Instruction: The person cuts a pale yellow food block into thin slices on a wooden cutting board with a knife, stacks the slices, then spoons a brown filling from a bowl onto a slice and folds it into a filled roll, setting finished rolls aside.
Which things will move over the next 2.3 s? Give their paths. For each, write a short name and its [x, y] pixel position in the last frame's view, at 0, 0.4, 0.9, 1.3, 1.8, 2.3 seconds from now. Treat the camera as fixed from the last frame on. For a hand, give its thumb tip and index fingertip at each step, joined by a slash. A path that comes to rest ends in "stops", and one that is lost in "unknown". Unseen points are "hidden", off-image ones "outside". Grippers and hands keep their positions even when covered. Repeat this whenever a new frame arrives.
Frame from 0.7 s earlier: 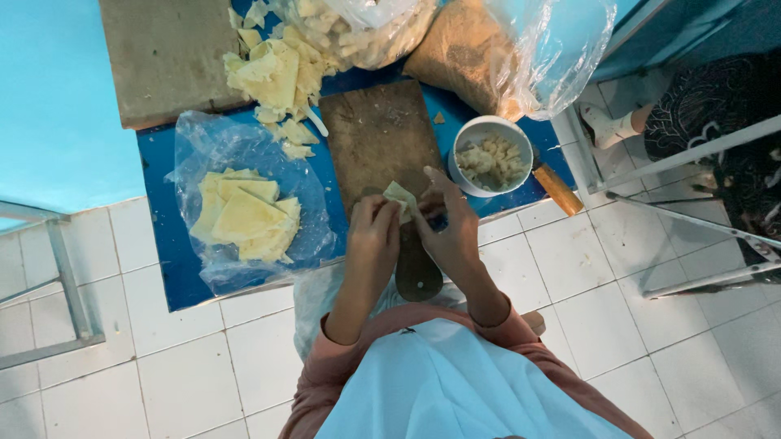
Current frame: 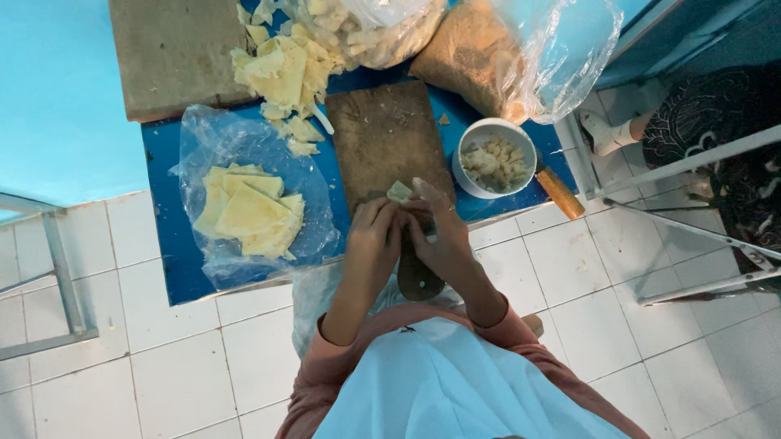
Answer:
left hand: [396, 220]/[396, 204] [396, 230]/[398, 209] [396, 214]/[396, 205] [393, 210]/[396, 202] [394, 205]/[397, 198] [391, 191]/[392, 187]
right hand: [411, 218]/[419, 180] [414, 220]/[408, 193] [409, 210]/[410, 185] [413, 211]/[404, 185] [411, 204]/[403, 175] [406, 201]/[398, 173]

